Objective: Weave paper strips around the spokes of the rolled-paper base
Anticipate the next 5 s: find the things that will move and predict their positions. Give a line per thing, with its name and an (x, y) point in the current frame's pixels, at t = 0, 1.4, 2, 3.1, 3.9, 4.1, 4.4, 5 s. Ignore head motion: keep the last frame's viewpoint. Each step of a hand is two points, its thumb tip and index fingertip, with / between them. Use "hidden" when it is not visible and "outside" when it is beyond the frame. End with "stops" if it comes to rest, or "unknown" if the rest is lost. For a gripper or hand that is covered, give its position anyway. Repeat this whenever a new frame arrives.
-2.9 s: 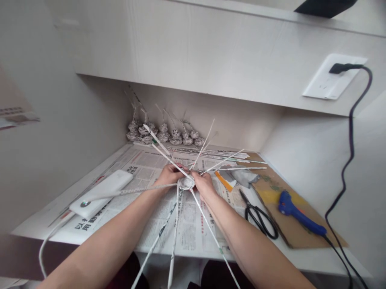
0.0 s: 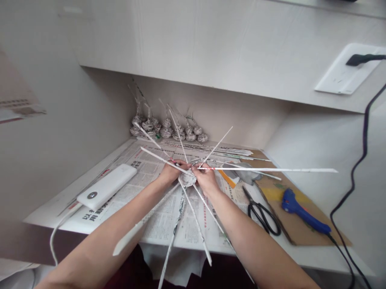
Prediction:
woven rolled-newspaper base with spokes: (188, 177) (186, 175) (182, 167) (191, 173) stops
left hand: (192, 166)/(190, 168) (189, 169)/(184, 169) (185, 165)/(182, 164) (192, 165)/(189, 165) (193, 167)/(190, 165) stops

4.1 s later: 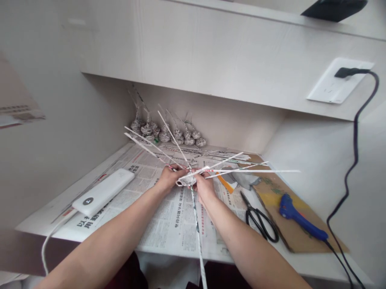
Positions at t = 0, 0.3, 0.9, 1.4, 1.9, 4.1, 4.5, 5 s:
woven rolled-newspaper base with spokes: (188, 178) (188, 179) (190, 179) (205, 189) (213, 190) (196, 184) stops
left hand: (189, 171)/(187, 169) (190, 171)/(187, 170) (192, 169)/(190, 168) (208, 179)/(206, 178) (214, 178)/(212, 176) (196, 174)/(196, 174) (196, 177)/(195, 175) (197, 178)/(195, 175)
right hand: (191, 169)/(193, 170) (190, 169)/(192, 171) (194, 168)/(194, 173) (207, 178)/(208, 185) (216, 173)/(214, 178) unknown

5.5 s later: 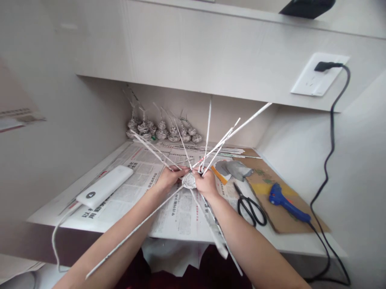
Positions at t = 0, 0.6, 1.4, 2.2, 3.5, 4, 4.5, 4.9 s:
left hand: (191, 171)/(190, 169) (191, 169)/(188, 169) (193, 171)/(190, 172) (194, 173)/(189, 170) (185, 168)/(183, 168) (184, 167)/(182, 166) (189, 170)/(187, 169) (190, 171)/(189, 167)
right hand: (194, 170)/(192, 172) (191, 169)/(191, 171) (195, 171)/(195, 172) (193, 169)/(194, 173) (192, 175)/(189, 172) (191, 169)/(195, 162) (188, 170)/(188, 174) (192, 169)/(191, 174)

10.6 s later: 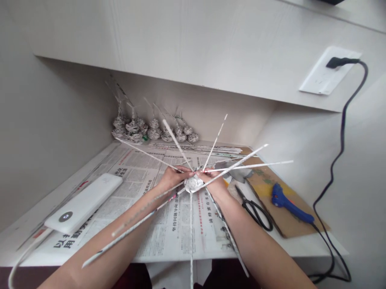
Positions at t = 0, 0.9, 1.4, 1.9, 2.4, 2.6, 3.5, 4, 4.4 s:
woven rolled-newspaper base with spokes: (194, 182) (189, 181) (180, 168) (190, 177) (192, 178) (192, 178) (194, 179) (196, 182) (196, 182)
left hand: (196, 175)/(192, 173) (191, 173)/(185, 173) (183, 163)/(177, 164) (191, 167)/(185, 169) (191, 169)/(185, 171) (191, 167)/(185, 170) (195, 170)/(189, 172) (197, 175)/(193, 176) (198, 174)/(195, 175)
right hand: (196, 172)/(197, 174) (198, 168)/(197, 166) (194, 175)/(194, 172) (199, 166)/(193, 176) (194, 175)/(196, 175) (195, 173)/(196, 175) (196, 172)/(197, 174) (195, 171)/(196, 173) (197, 171)/(200, 174)

